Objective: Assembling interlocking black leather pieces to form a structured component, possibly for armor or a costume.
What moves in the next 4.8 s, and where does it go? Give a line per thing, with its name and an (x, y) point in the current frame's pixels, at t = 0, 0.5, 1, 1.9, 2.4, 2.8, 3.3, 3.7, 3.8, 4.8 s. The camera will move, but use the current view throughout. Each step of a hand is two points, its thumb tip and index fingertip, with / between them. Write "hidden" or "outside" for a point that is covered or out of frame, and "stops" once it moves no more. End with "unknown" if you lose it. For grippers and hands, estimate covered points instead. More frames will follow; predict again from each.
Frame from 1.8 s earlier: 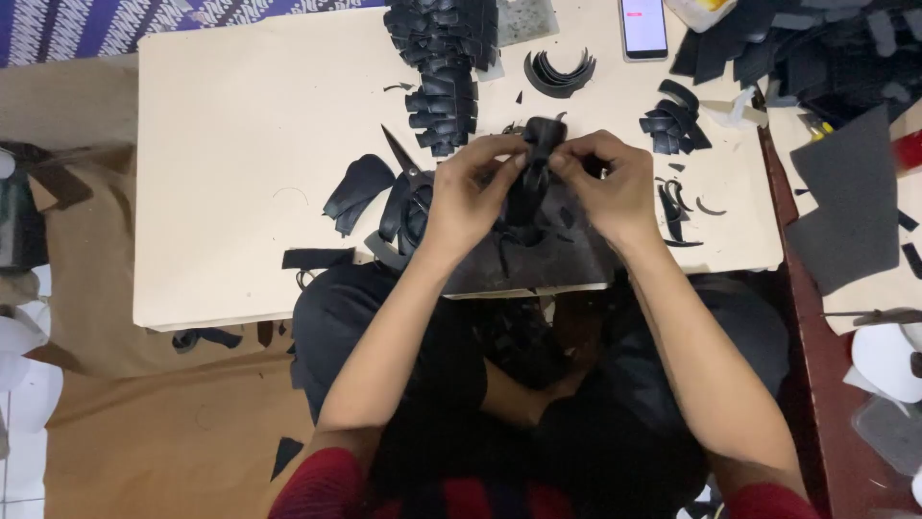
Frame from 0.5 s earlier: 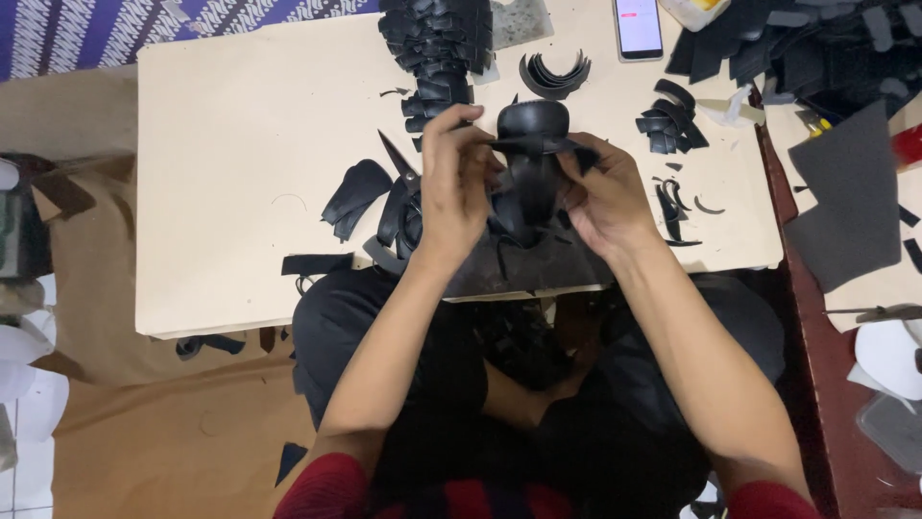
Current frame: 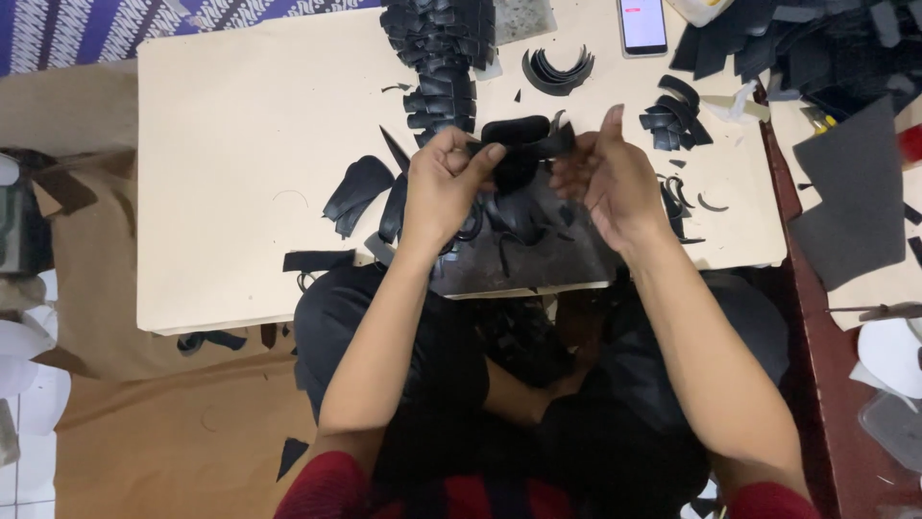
black leather woven assembly: (517, 147) (512, 151) (521, 149) (526, 159) (523, 163) (512, 149) (434, 128) (487, 141) (490, 138) (502, 135)
black leather strip: hidden hidden hidden hidden hidden hidden (519, 205) (522, 202) (521, 202) (554, 163)
left hand: (498, 148)/(482, 156) (491, 141)/(478, 152) (510, 148)/(493, 156) (505, 159)/(495, 166) (519, 159)/(507, 142) (519, 148)/(514, 142) (419, 109)/(422, 117) (499, 165)/(489, 150) (499, 166)/(494, 147) (515, 154)/(510, 161)
right hand: (618, 108)/(572, 149) (552, 150)/(537, 136) (538, 159)/(550, 143) (552, 157)/(546, 148) (536, 151)/(544, 148) (536, 132)/(548, 114) (502, 216)/(530, 189) (508, 221)/(536, 194) (508, 220)/(537, 195) (522, 162)/(541, 154)

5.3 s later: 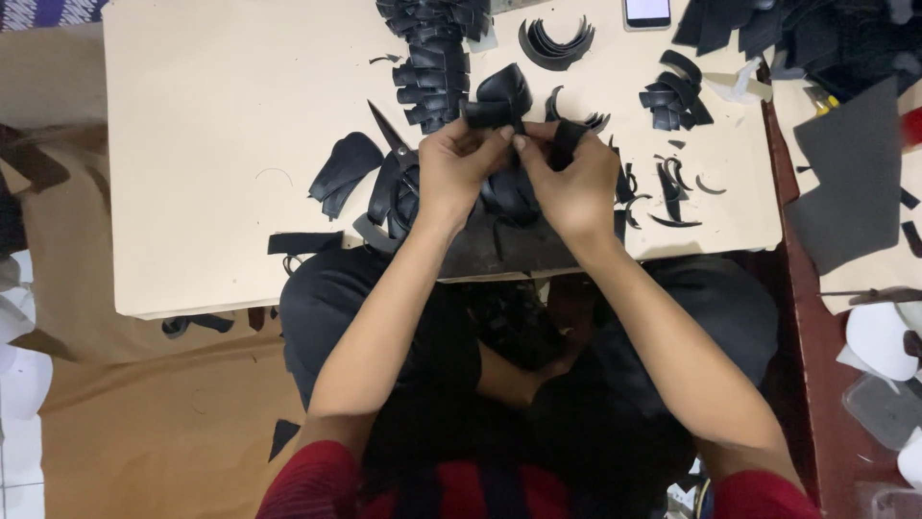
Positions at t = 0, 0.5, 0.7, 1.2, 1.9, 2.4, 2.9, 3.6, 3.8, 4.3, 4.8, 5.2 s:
black leather woven assembly: (500, 108) (501, 110) (498, 110) (507, 116) (508, 112) (500, 106) (514, 118) stops
left hand: (515, 131)/(508, 127) (515, 135)/(500, 109) (505, 141)/(497, 122) (518, 143)/(504, 135) (517, 142)/(508, 127) (511, 132)/(506, 126) (517, 139)/(517, 134) (508, 130)/(517, 128) (513, 136)/(523, 133) (516, 132)/(514, 130) (515, 140)/(515, 143) (504, 141)/(498, 136)

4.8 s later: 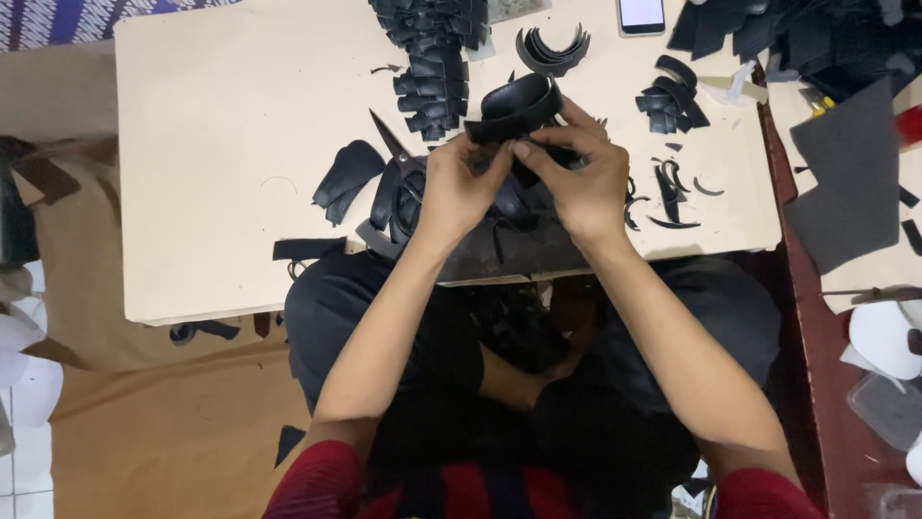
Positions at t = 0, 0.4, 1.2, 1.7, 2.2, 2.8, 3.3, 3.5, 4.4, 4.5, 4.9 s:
black leather woven assembly: (516, 115) (510, 117) (525, 108) (527, 107) (520, 103) (531, 104) (510, 113) (510, 114) (520, 103) (520, 104) (506, 120)
black leather strip: (553, 153) (550, 150) (557, 149) (551, 145) (549, 137) (543, 125) (530, 136) (527, 138) (522, 131) (520, 132) (507, 147)
left hand: (510, 145)/(511, 147) (500, 146)/(494, 141) (499, 137)/(495, 122) (508, 142)/(507, 130) (492, 131)/(495, 124) (492, 131)/(462, 82) (501, 147)/(475, 109) (496, 154)/(483, 107) (509, 136)/(501, 132) (509, 134)/(492, 137) (481, 123)/(470, 117)
right hand: (519, 145)/(534, 135) (522, 143)/(525, 137) (534, 133)/(531, 140) (528, 142)/(547, 123) (530, 137)/(531, 136) (557, 134)/(552, 135) (544, 135)/(536, 130) (531, 139)/(524, 132) (547, 121)/(559, 128) (545, 123)/(559, 132) (524, 140)/(562, 112)

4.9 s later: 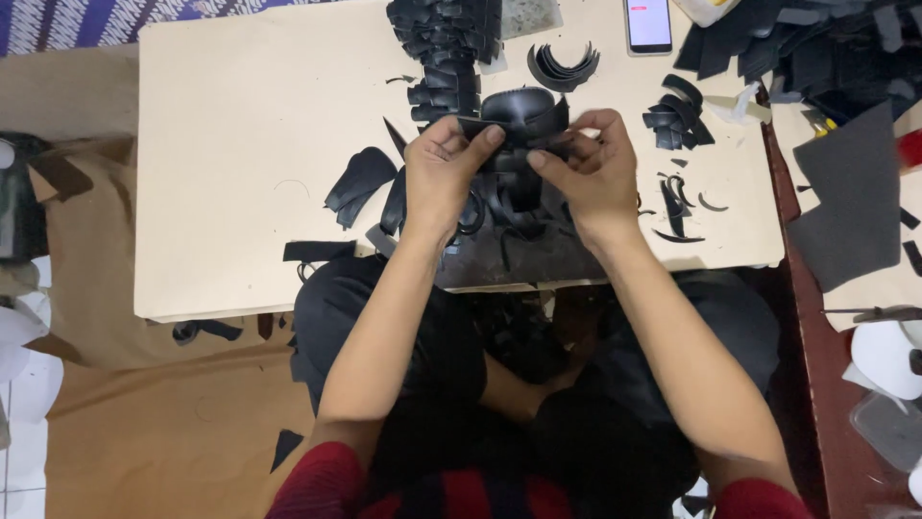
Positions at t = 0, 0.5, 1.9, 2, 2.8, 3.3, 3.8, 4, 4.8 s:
black leather woven assembly: (519, 133) (529, 141) (520, 152) (521, 146) (554, 158) (553, 142) (558, 141) (554, 134) (503, 111)
black leather strip: (519, 159) (535, 166) (515, 177) (517, 172) (556, 183) (547, 163) (554, 157) (552, 148) (508, 125)
left hand: (494, 135)/(484, 129) (510, 135)/(491, 134) (508, 130)/(511, 144) (513, 143)/(503, 158) (548, 174)/(550, 170) (552, 191)/(549, 164) (550, 175)/(548, 160) (540, 163)/(542, 156) (508, 127)/(513, 125)
right hand: (535, 153)/(573, 127) (547, 143)/(547, 131) (533, 162)/(549, 131) (538, 164)/(554, 115) (570, 171)/(577, 150) (583, 160)/(578, 144) (592, 156)/(598, 144) (584, 146)/(580, 138) (727, 93)/(736, 95)

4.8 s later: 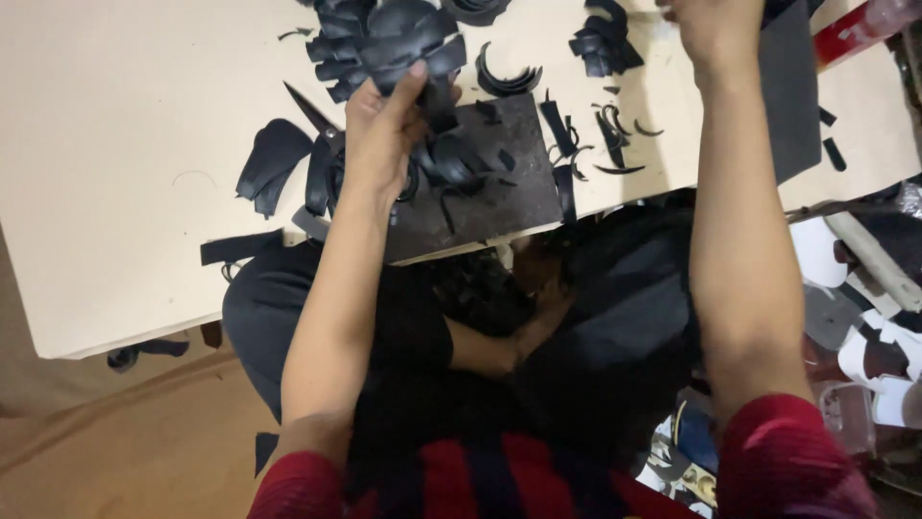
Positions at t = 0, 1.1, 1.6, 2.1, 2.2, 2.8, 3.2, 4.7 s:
black leather woven assembly: (415, 52) (434, 54) (417, 49) (414, 49) (416, 49) (409, 51) stops
short black leather strip: hidden outside (486, 107) (487, 105) (486, 108) (470, 117) (470, 110) (482, 101)
left hand: (423, 70)/(430, 68) (439, 85)/(441, 72) (442, 91)/(434, 78) (446, 94)/(433, 84) (446, 92)/(434, 84) (435, 94)/(428, 96) (436, 83)/(431, 83) (433, 99)/(431, 99)
right hand: (653, 3)/(663, 3) (584, 16)/(586, 12) (445, 99)/(454, 84) (452, 113)/(461, 89) (446, 112)/(454, 97) (445, 100)/(459, 94) (448, 99)/(454, 92) (458, 91)/(454, 77)

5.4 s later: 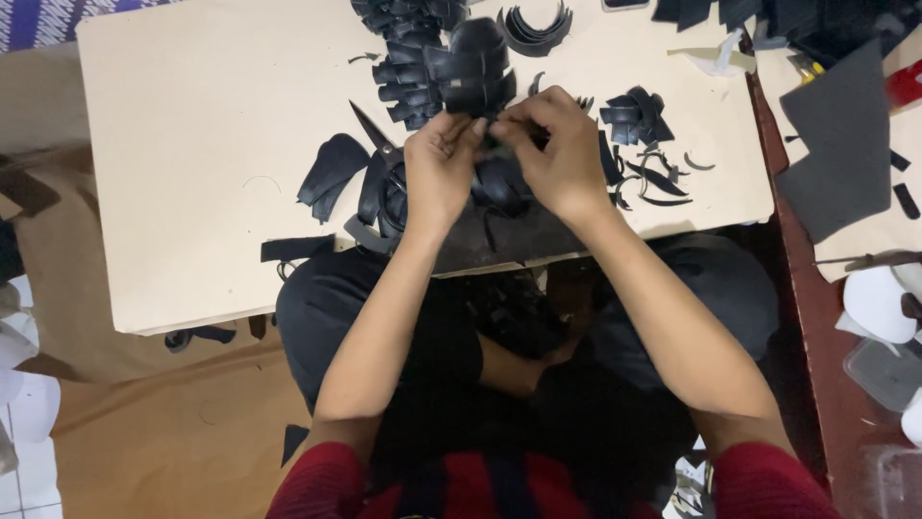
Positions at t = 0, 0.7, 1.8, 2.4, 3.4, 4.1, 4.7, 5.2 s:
black leather woven assembly: (474, 72) (479, 60) (491, 61) (489, 65) (500, 44) (477, 65) (474, 86) (476, 89)
black leather strip: (477, 95) (480, 83) (493, 81) (488, 84) (501, 64) (484, 91) (485, 104) (483, 111)
short black leather strip: (524, 133) (524, 127) (533, 121) (530, 120) (513, 105) (503, 128) (491, 139) (501, 140)
left hand: (482, 122)/(486, 126) (474, 115)/(474, 108) (487, 123)/(489, 108) (497, 127)/(492, 108) (460, 111)/(468, 112) (478, 112)/(473, 98) (469, 100)/(473, 112) (501, 145)/(489, 119)
right hand: (498, 123)/(499, 121) (497, 111)/(494, 112) (520, 104)/(514, 111) (521, 104)/(518, 112) (533, 106)/(531, 116) (517, 122)/(528, 122) (508, 132)/(530, 136) (522, 136)/(544, 137)

